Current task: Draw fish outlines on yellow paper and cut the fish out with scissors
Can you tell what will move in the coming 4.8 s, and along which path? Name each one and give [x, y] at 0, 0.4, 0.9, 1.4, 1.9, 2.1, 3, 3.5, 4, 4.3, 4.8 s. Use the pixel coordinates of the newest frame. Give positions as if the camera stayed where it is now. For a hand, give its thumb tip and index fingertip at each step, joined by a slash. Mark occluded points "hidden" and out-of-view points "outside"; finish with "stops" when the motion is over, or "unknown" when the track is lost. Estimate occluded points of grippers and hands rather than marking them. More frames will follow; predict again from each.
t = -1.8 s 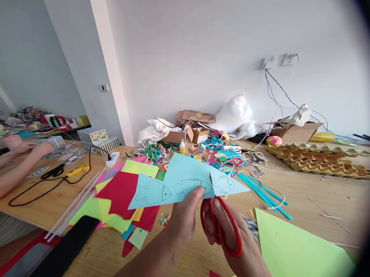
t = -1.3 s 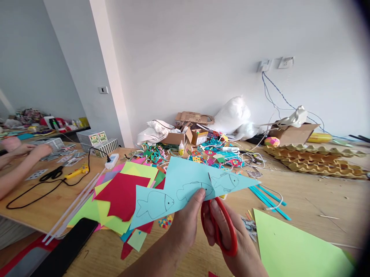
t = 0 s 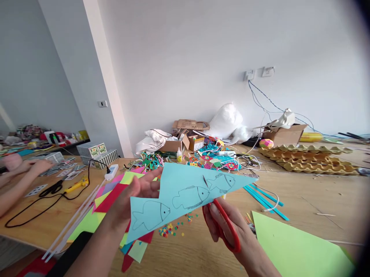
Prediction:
red-handled scissors: [219, 215] [218, 214] [214, 215] [211, 220] [211, 224] [214, 227] [220, 251] [231, 235] [246, 198] [236, 190] [206, 230]
large light blue paper with fish drawing: [185, 192] [186, 192] [181, 196] [181, 197] [183, 202] [185, 204] [192, 229] [193, 219] [212, 182] [204, 177] [195, 173]
triangular light blue paper fish piece: hidden hidden hidden hidden hidden hidden [222, 221] [208, 257] stops
left hand: [136, 175]/[164, 171] [173, 190]/[180, 184] [176, 190]/[176, 193] [175, 191]/[175, 198] [179, 197]/[184, 199] [181, 199]/[185, 203] [191, 222]/[189, 227] [198, 212]/[198, 218] [195, 201]/[198, 202] [191, 186]/[190, 194] [182, 182]/[183, 183]
right hand: [208, 200]/[211, 222] [205, 200]/[211, 223] [201, 205]/[204, 222] [203, 204]/[200, 227] [201, 207]/[202, 230] [203, 208]/[205, 233] [209, 233]/[216, 259] [224, 221]/[222, 234] [230, 194]/[239, 198] [222, 187]/[229, 191] [198, 222]/[204, 244]

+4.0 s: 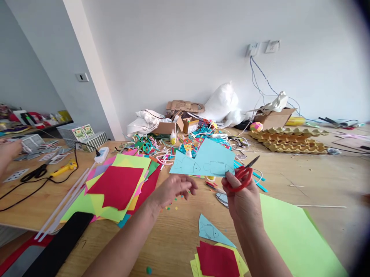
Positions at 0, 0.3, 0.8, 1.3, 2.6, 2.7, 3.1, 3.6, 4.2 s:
red-handled scissors: [242, 175] [233, 169] [202, 205] [202, 202] [208, 205] [208, 205] [214, 211] [218, 219] [218, 220]
large light blue paper with fish drawing: [208, 162] [201, 157] [193, 152] [200, 158] [210, 164] [209, 164] [218, 172] [227, 181] [232, 187]
left hand: [192, 180]/[194, 181] [188, 165]/[187, 174] [179, 162]/[180, 163] [186, 166]/[187, 165] [192, 172]/[195, 174] [192, 173]/[195, 176] [197, 176]/[200, 178] [199, 182]/[203, 184] [201, 187]/[202, 192]
right hand: [226, 172]/[234, 175] [219, 166]/[225, 169] [195, 198]/[199, 216] [193, 191]/[196, 209] [200, 192]/[202, 211] [200, 193]/[203, 212] [208, 197]/[207, 218] [207, 201]/[209, 222] [210, 202]/[212, 225]

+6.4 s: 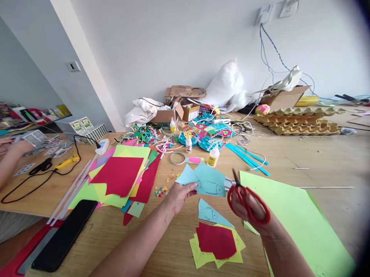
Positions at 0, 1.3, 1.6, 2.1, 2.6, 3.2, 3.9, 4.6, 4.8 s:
red-handled scissors: hidden [255, 183] [239, 171] [214, 167] [193, 181] [194, 183] stops
large light blue paper with fish drawing: [209, 181] [222, 175] [205, 165] [174, 135] stops
small light blue paper fish piece: [187, 177] [205, 213] [187, 206] stops
left hand: [198, 183]/[197, 180] [215, 192]/[215, 191] [205, 174]/[204, 177] [179, 151]/[180, 152] [176, 151]/[178, 150] [180, 151]/[182, 153] stops

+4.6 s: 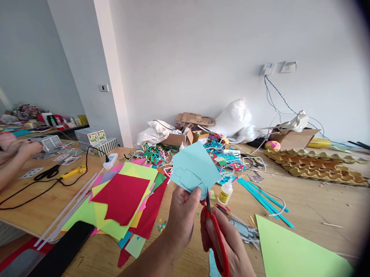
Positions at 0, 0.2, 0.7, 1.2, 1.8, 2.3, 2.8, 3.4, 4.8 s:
left hand: [201, 187]/[203, 186] [201, 187]/[202, 187] [201, 185]/[202, 184] [200, 186]/[202, 185] [198, 186]/[200, 191] [198, 187]/[199, 192] [199, 186]/[199, 192] [198, 187]/[200, 189] [196, 185]/[202, 175]

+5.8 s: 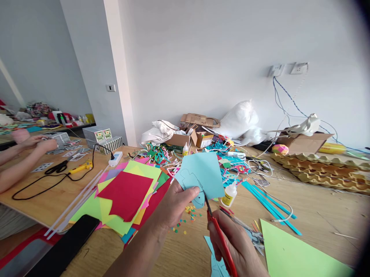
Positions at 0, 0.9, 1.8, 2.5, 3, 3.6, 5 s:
red-handled scissors: [216, 229] [215, 230] [214, 229] [214, 234] [216, 233] [219, 235] [219, 236]
left hand: [200, 187]/[202, 187] [197, 188]/[197, 193] [195, 182]/[190, 188] [204, 189]/[202, 191] [207, 188]/[207, 182] [205, 188]/[206, 186] [205, 191]/[208, 186]
right hand: [208, 218]/[213, 240] [206, 219]/[213, 239] [206, 219]/[215, 239] [210, 221]/[205, 244] [210, 217]/[207, 243] [213, 217]/[211, 246] [212, 216]/[208, 237]

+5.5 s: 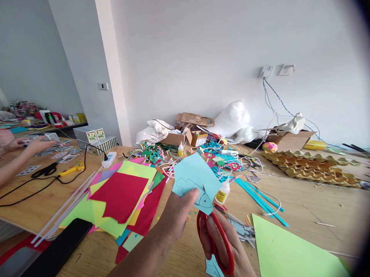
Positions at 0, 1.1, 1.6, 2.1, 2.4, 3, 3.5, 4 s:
red-handled scissors: [213, 233] [212, 233] [212, 233] [211, 231] [210, 231] [209, 231] [207, 230] [207, 228]
left hand: [199, 188]/[205, 186] [197, 188]/[202, 181] [196, 187]/[200, 184] [195, 190]/[197, 187] [194, 189]/[196, 187] [191, 191]/[193, 187] [191, 191]/[193, 187] [192, 188]/[193, 186]
right hand: [206, 214]/[203, 236] [203, 216]/[205, 241] [203, 215]/[204, 239] [200, 217]/[205, 240] [200, 217]/[205, 240] [198, 218]/[206, 241] [198, 221]/[208, 239] [198, 214]/[201, 235]

